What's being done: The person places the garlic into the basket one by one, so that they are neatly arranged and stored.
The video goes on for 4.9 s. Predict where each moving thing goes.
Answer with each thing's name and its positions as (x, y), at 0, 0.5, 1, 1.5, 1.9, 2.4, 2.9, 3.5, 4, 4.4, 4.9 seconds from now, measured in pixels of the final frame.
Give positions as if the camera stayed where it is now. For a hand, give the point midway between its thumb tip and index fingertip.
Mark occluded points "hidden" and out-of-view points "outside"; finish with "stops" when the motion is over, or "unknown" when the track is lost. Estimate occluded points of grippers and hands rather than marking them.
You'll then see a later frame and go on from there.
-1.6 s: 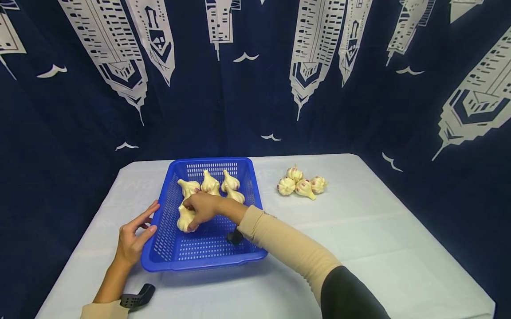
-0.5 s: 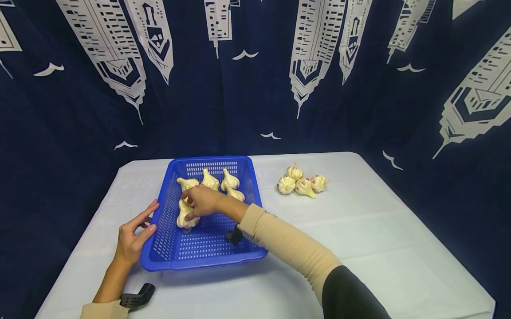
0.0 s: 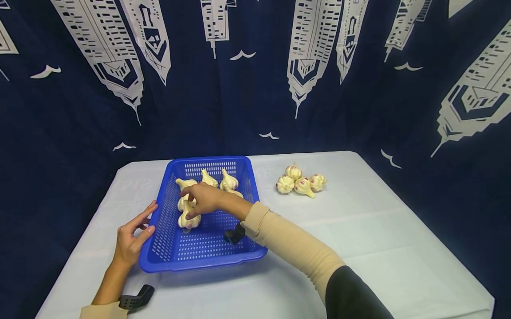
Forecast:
right hand: (189, 207) (193, 208) (199, 204) (209, 197) (218, 191) (235, 182) (245, 181) (263, 177) (279, 173) (286, 173) (287, 175)

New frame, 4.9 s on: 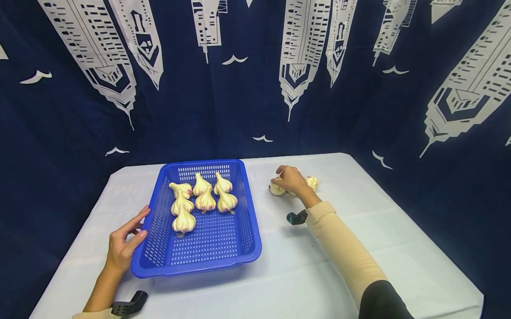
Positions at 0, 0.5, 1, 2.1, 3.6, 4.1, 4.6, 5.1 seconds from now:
white garlic bulb: (277, 188) (274, 190) (273, 192) (271, 179) (257, 167) (251, 169) (244, 173) (234, 182)
right hand: (280, 177) (274, 184) (274, 188) (272, 176) (258, 164) (252, 169) (244, 171) (234, 180)

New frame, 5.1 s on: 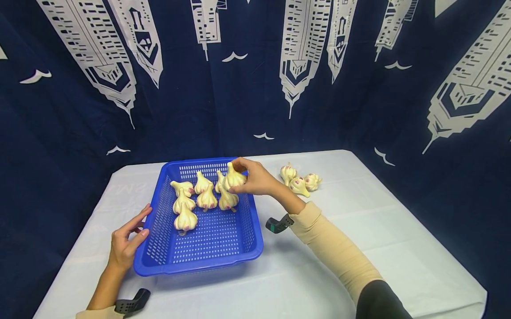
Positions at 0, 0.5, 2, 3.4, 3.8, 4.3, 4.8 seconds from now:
white garlic bulb: (235, 180) (223, 187) (205, 215) stops
right hand: (235, 178) (223, 187) (208, 215) (203, 203) (205, 191) (223, 182) (239, 183)

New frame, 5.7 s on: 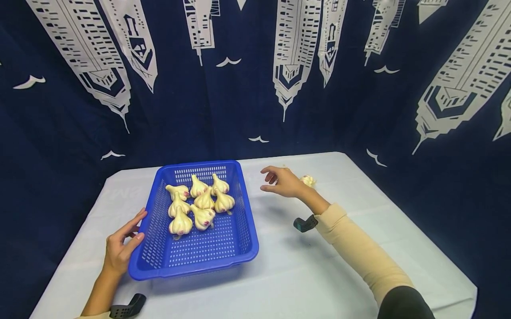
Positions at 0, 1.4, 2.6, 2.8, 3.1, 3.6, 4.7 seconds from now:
white garlic bulb: hidden (291, 187) (288, 189) (287, 189) (287, 189) (284, 190) (277, 190)
right hand: (267, 181) (293, 181) (291, 189) (290, 190) (290, 189) (286, 191) (282, 190)

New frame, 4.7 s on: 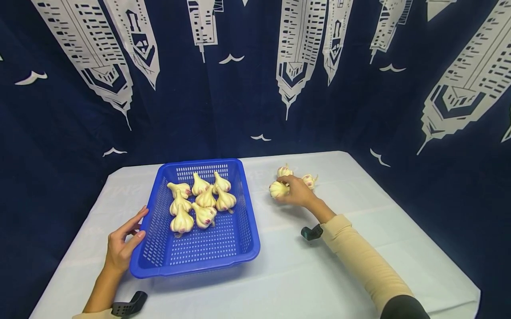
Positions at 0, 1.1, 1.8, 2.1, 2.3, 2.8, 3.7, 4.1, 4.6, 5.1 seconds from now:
white garlic bulb: (279, 190) (274, 184) (266, 178) (258, 179) (250, 182) (236, 191) (225, 209) (224, 212) (223, 215) (222, 217)
right hand: (284, 189) (279, 185) (270, 178) (263, 179) (256, 182) (241, 192) (231, 210) (230, 213) stops

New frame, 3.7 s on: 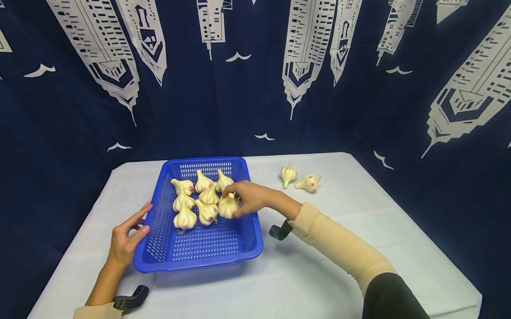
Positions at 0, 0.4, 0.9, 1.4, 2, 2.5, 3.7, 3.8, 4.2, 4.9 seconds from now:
white garlic bulb: (229, 206) (228, 209) (227, 213) (225, 215) (222, 219) (225, 223) stops
right hand: (234, 207) (233, 210) (232, 213) (230, 212) (229, 210) (229, 211) (243, 193) (245, 192) (254, 189) (278, 175)

